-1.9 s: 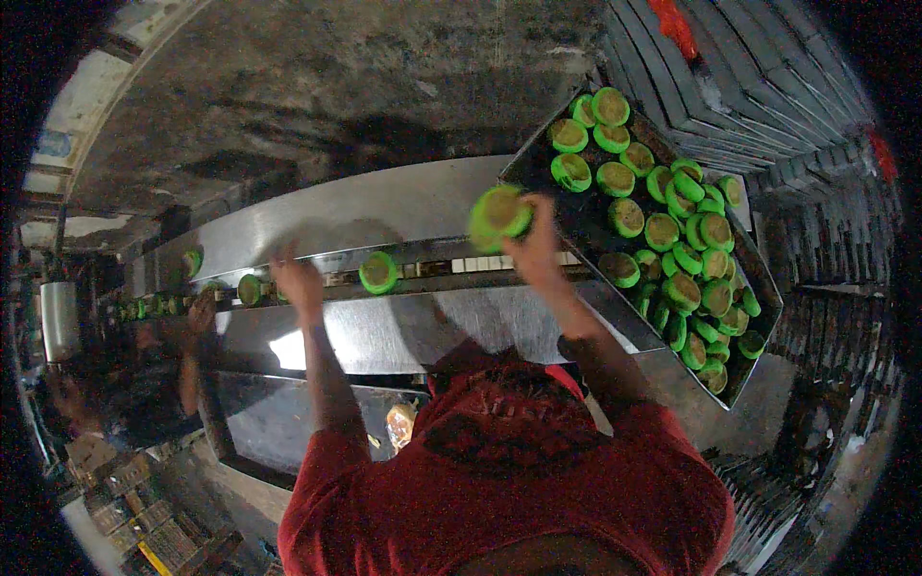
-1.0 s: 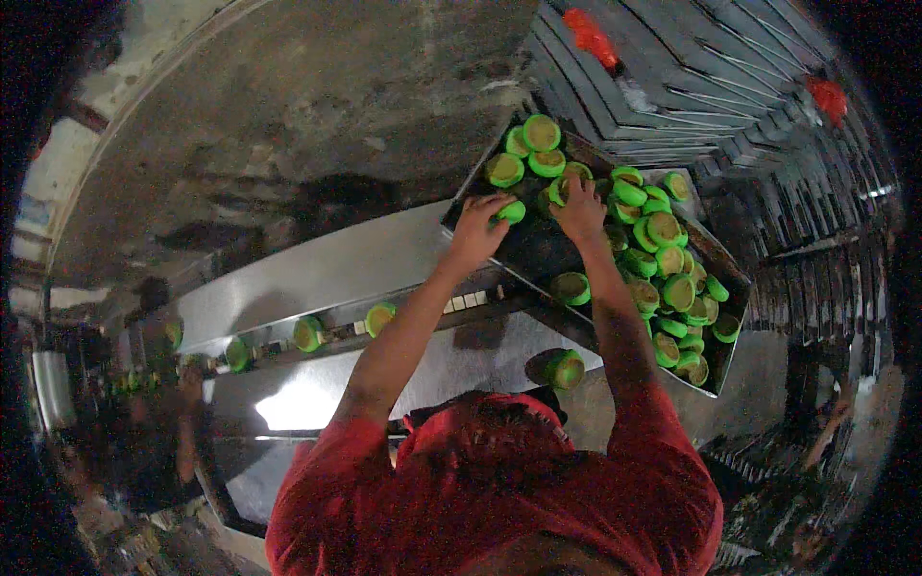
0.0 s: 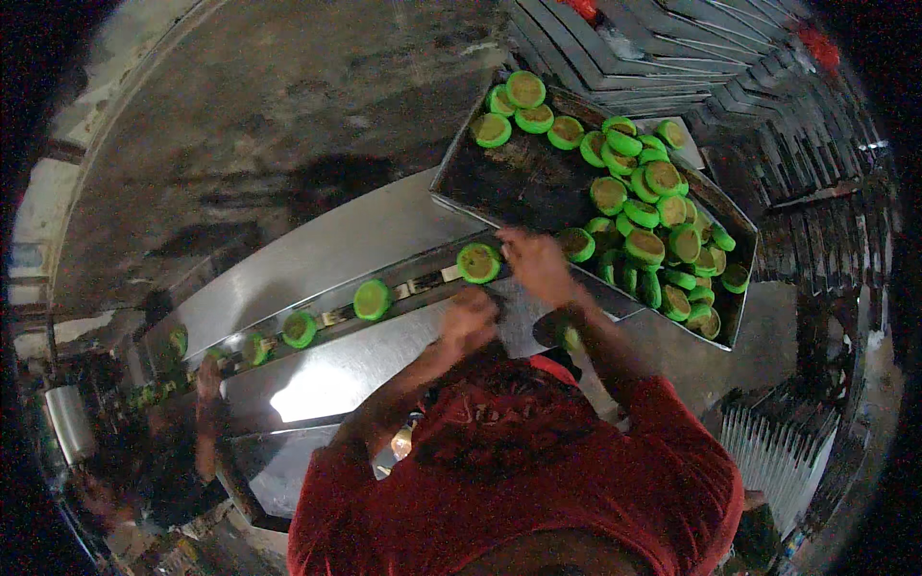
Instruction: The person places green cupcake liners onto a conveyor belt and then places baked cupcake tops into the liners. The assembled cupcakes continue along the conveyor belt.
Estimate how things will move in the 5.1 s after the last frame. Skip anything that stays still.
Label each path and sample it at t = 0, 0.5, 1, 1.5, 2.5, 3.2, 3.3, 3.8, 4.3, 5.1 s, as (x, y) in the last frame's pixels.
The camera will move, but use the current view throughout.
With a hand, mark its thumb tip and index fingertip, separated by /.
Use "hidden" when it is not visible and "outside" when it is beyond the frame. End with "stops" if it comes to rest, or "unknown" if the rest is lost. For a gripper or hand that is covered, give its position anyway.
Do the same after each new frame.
green bun with brown base: (469, 254) (484, 269) (388, 288) (388, 288) hidden hidden hidden hidden hidden hidden
green bun with brown base: (575, 243) (549, 225) (477, 253) (477, 253) (477, 253) hidden hidden hidden hidden hidden
green bun with brown base: hidden hidden hidden (521, 219) (361, 297) (361, 297) (361, 297) hidden hidden hidden
green bun with brown base: hidden hidden (608, 192) (585, 204) (414, 281) (414, 281) (414, 281) hidden hidden hidden
green bun with brown base: hidden hidden hidden hidden (603, 202) (540, 238) (531, 242) (531, 242) (531, 242) hidden
green bun with brown base: hidden hidden hidden hidden hidden (565, 163) (556, 164) (518, 245) (459, 266) (459, 266)
green bun with brown base: hidden hidden hidden hidden hidden (609, 143) (609, 143) (603, 143) (540, 226) (490, 255)
green bun with brown base: hidden hidden hidden hidden hidden hidden hidden hidden (615, 184) (585, 230)
left hand: (499, 318)/(498, 292) (500, 299)/(491, 267) (513, 215)/(507, 203) (525, 239)/(513, 215) (552, 195)/(550, 172) (567, 177)/(564, 157) (560, 172)/(547, 155) (543, 225)/(536, 209) (524, 221)/(522, 211) (554, 227)/(557, 217)
right hand: (506, 252)/(509, 232) (560, 232)/(568, 211) (536, 245)/(540, 234) (587, 197)/(603, 184) (593, 204)/(602, 188) (559, 240)/(559, 225) (585, 199)/(591, 184) (602, 148)/(619, 133) (602, 186)/(610, 166) (597, 221)/(599, 206)

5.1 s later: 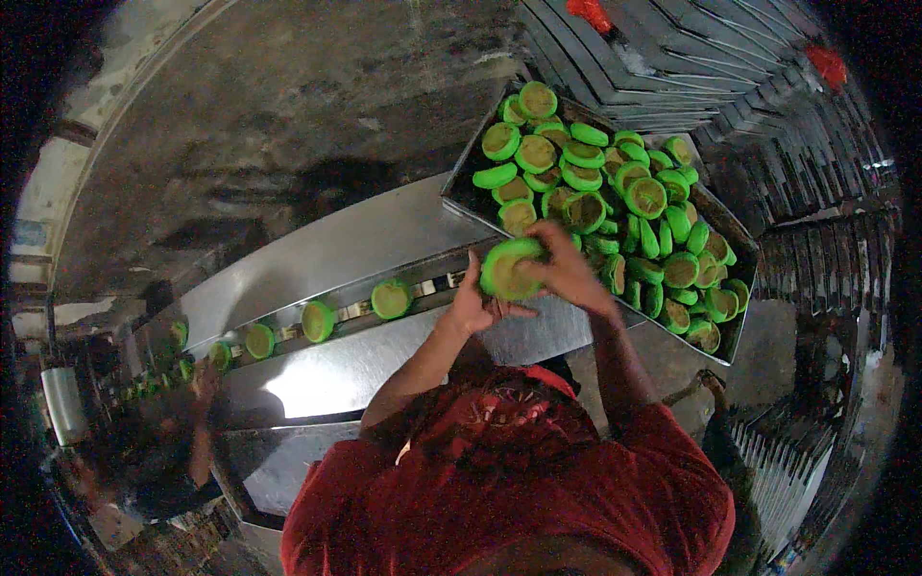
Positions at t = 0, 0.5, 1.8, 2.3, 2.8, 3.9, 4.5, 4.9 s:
green bun with brown base: (511, 269) (438, 280) (306, 318) (306, 318) hidden hidden hidden hidden
green bun with brown base: (517, 216) (527, 208) (387, 284) (375, 310) (375, 310) hidden hidden hidden
green bun with brown base: hidden hidden (618, 170) (448, 268) (430, 281) (310, 323) (310, 323) hidden
green bun with brown base: hidden hidden hidden hidden (597, 208) (450, 275) (387, 302) (387, 302)
green bun with brown base: hidden hidden hidden hidden hidden (509, 296) (437, 282) (437, 282)
green bun with brown base: hidden hidden (496, 178) (496, 178) (496, 178) (496, 178) (504, 180) (470, 217)
green bun with brown base: hidden hidden hidden hidden hidden hidden (575, 179) (565, 195)
left hand: (477, 261)/(489, 247) (465, 290)/(433, 259) (405, 288)/(379, 271) (453, 279)/(444, 260) (427, 284)/(413, 271) (445, 271)/(433, 260) (501, 207)/(487, 184) (458, 210)/(445, 203)
right hand: (537, 254)/(543, 231) (526, 223)/(542, 200) (608, 187)/(630, 157) (506, 267)/(503, 222) (593, 231)/(596, 196) (510, 293)/(506, 272) (546, 202)/(556, 167) (539, 217)/(558, 178)

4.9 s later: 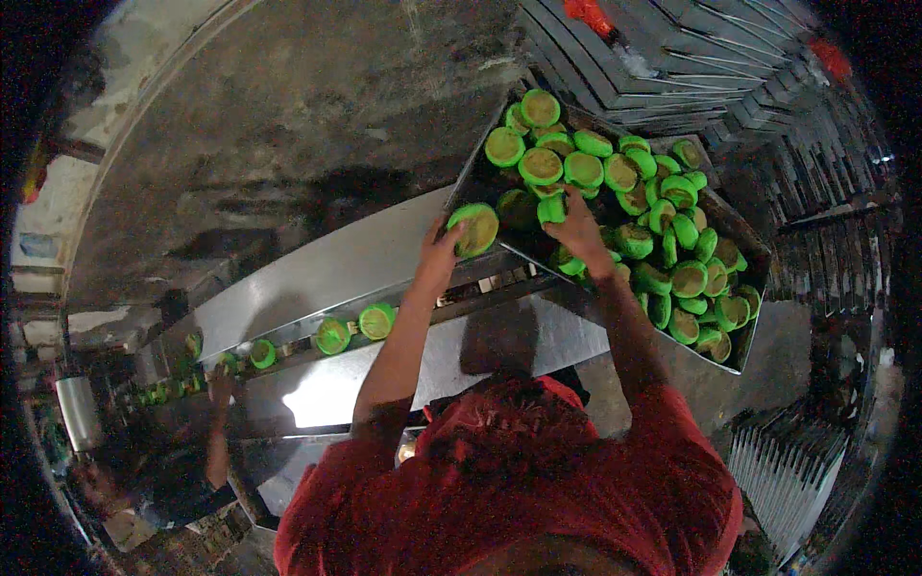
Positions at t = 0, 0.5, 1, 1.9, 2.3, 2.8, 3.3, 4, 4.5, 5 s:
green bun with brown base: (473, 229) (479, 287) (409, 304) (294, 347) hidden hidden hidden hidden hidden hidden
green bun with brown base: (552, 209) (510, 303) (445, 291) (334, 331) (334, 331) hidden hidden hidden hidden hidden
green bun with brown base: hidden (633, 241) (623, 225) (434, 294) (372, 313) (372, 313) hidden hidden hidden hidden
green bun with brown base: hidden hidden hidden (489, 266) (455, 288) (455, 288) (455, 288) hidden hidden hidden
green bun with brown base: hidden (517, 208) (517, 208) (517, 208) (517, 208) (524, 202) (389, 304) (360, 319) hidden hidden
green bun with brown base: hidden hidden hidden (564, 254) (572, 252) (581, 249) (464, 285) (400, 293) (328, 314) (281, 338)
green bun with brown base: hidden hidden hidden hidden hidden (546, 168) (546, 168) (545, 165) (519, 226) (447, 285)
green bun with brown base: hidden hidden hidden hidden hidden hidden hidden (563, 150) (538, 201) (485, 263)
left hand: (460, 222)/(449, 214) (496, 309)/(482, 259) (464, 308)/(440, 276) (450, 312)/(441, 287) (554, 267)/(561, 232) (529, 222)/(525, 185) (403, 313)/(379, 288) (408, 299)/(386, 277) (352, 310)/(323, 297) (473, 311)/(454, 271)
right hand: (543, 228)/(562, 186) (504, 284)/(503, 260) (621, 227)/(638, 218) (488, 274)/(498, 252) (602, 267)/(609, 242) (576, 266)/(585, 232) (466, 294)/(462, 259) (527, 186)/(534, 154) (525, 232)/(524, 200) (479, 269)/(486, 254)

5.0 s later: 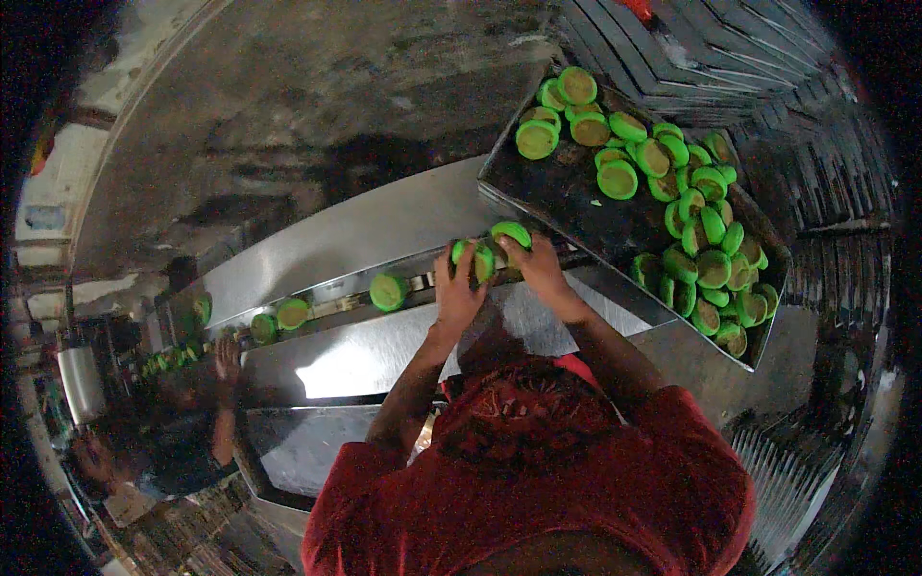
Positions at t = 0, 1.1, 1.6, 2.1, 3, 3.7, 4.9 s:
green bun with brown base: (473, 261) (321, 312) hidden hidden hidden hidden hidden
green bun with brown base: (510, 239) (405, 282) (405, 282) hidden hidden hidden hidden
green bun with brown base: (617, 179) (481, 263) (395, 295) (395, 295) hidden hidden hidden
green bun with brown base: hidden (601, 160) (511, 224) (422, 258) (336, 305) hidden hidden
green bun with brown base: hidden hidden hidden hidden (563, 170) (387, 303) hidden
green bun with brown base: hidden hidden hidden (657, 208) (579, 216) (453, 275) hidden
green bun with brown base: hidden hidden hidden hidden hidden (550, 196) (404, 275)
green bun with brown base: hidden hidden hidden hidden hidden (579, 218) (513, 249)
left hand: (495, 288)/(478, 245) (502, 280)/(494, 249) (504, 227)/(495, 212) (432, 262)/(416, 252) (561, 176)/(546, 150) (558, 202)/(540, 176) (413, 288)/(392, 275)
right hand: (504, 244)/(511, 230) (593, 166)/(614, 151) (616, 176)/(619, 169) (665, 198)/(688, 183) (580, 217)/(610, 191) (577, 250)/(574, 227) (509, 272)/(507, 243)

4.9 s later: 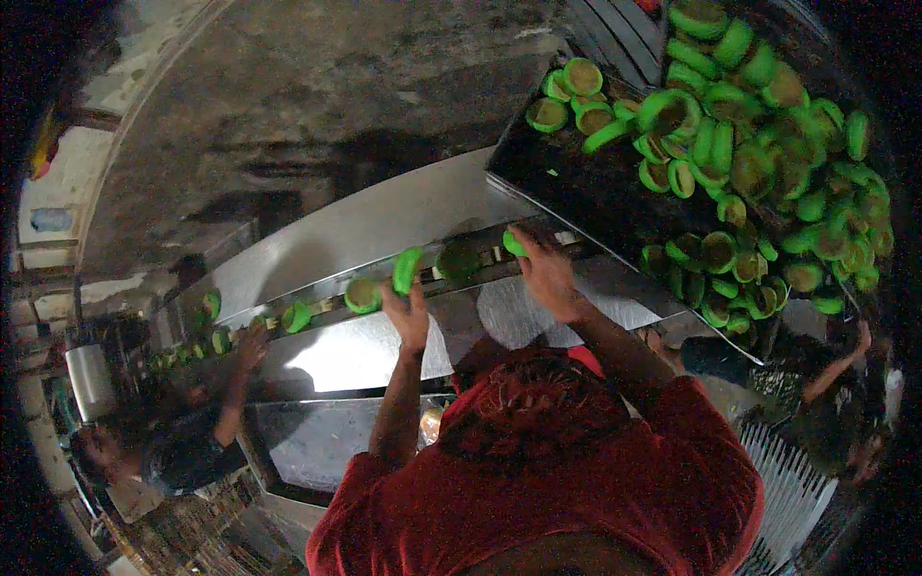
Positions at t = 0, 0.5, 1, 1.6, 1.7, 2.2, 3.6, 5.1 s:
green bun with brown base: (408, 269) (438, 247) hidden hidden hidden hidden hidden hidden
green bun with brown base: (516, 242) (452, 266) (452, 266) hidden hidden hidden hidden hidden
green bun with brown base: hidden hidden (533, 142) (528, 169) (484, 205) (350, 290) hidden hidden
green bun with brown base: hidden hidden hidden (616, 243) (616, 243) (559, 201) (388, 290) hidden
left hand: (417, 282)/(396, 269) (445, 260)/(425, 238) (545, 185)/(551, 155) (531, 180)/(509, 146) (488, 201)/(474, 181) (366, 285)/(344, 276) (575, 186)/(585, 159) (473, 250)/(461, 236)
right hand: (512, 265)/(510, 235) (598, 197)/(568, 190) (632, 223)/(636, 209) (622, 278)/(634, 263) (616, 293)/(623, 282) (552, 212)/(564, 180) (647, 182)/(629, 158) (582, 218)/(588, 185)

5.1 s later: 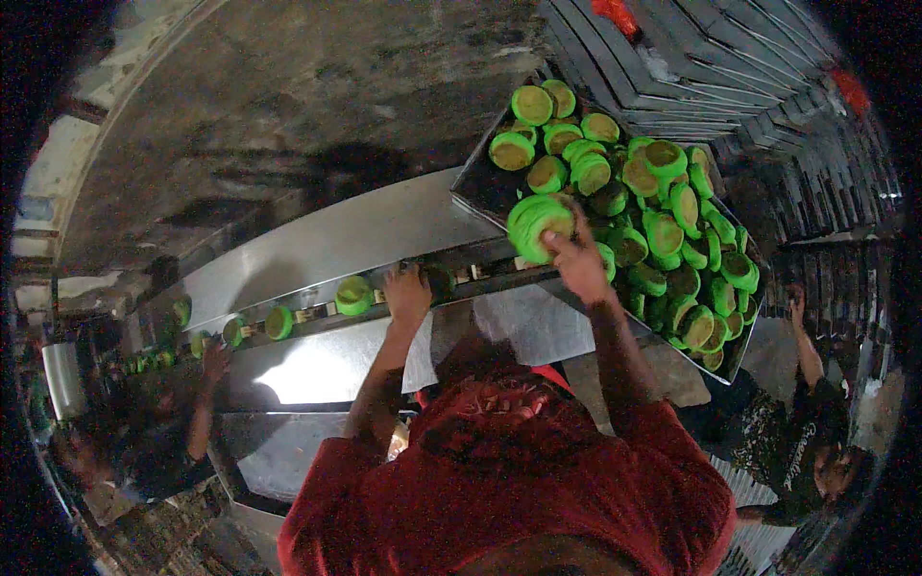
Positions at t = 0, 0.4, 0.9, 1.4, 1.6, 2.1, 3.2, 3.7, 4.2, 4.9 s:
green bun with brown base: (418, 282) (355, 304) (355, 304) hidden hidden hidden hidden hidden hidden hidden
green bun with brown base: (542, 228) (448, 306) (374, 255) (374, 255) (374, 255) hidden hidden hidden hidden hidden
green bun with brown base: hidden hidden (543, 171) (460, 265) (429, 248) (340, 291) hidden hidden hidden hidden
green bun with brown base: hidden hidden (574, 164) (549, 185) (510, 230) (433, 264) hidden hidden hidden hidden
green bun with brown base: hidden hidden hidden hidden hidden (577, 139) (347, 284) (347, 284) hidden hidden
green bun with brown base: hidden hidden hidden hidden hidden (606, 163) (463, 261) (368, 279) (368, 279) hidden
green bun with brown base: hidden hidden hidden hidden hidden hidden (535, 148) (451, 244) (366, 285) (366, 285)
green bun with brown base: hidden hidden hidden hidden hidden hidden hidden (563, 180) (440, 249) (440, 249)
green bun with brown base: hidden hidden hidden hidden hidden hidden hidden (552, 150) (556, 158) (477, 247)
left hand: (427, 265)/(415, 249) (424, 271)/(421, 257) (523, 183)/(531, 154) (455, 259)/(445, 239) (448, 246)/(438, 228) (584, 144)/(563, 134) (531, 153)/(522, 133) (478, 242)/(467, 223) (560, 174)/(557, 146) (527, 208)/(527, 191)
right hand: (545, 235)/(554, 198) (481, 286)/(474, 257) (569, 174)/(569, 139) (548, 196)/(558, 170) (515, 237)/(510, 213) (589, 187)/(599, 160) (478, 278)/(473, 261) (558, 187)/(566, 167) (592, 236)/(593, 216) (542, 267)/(538, 249)

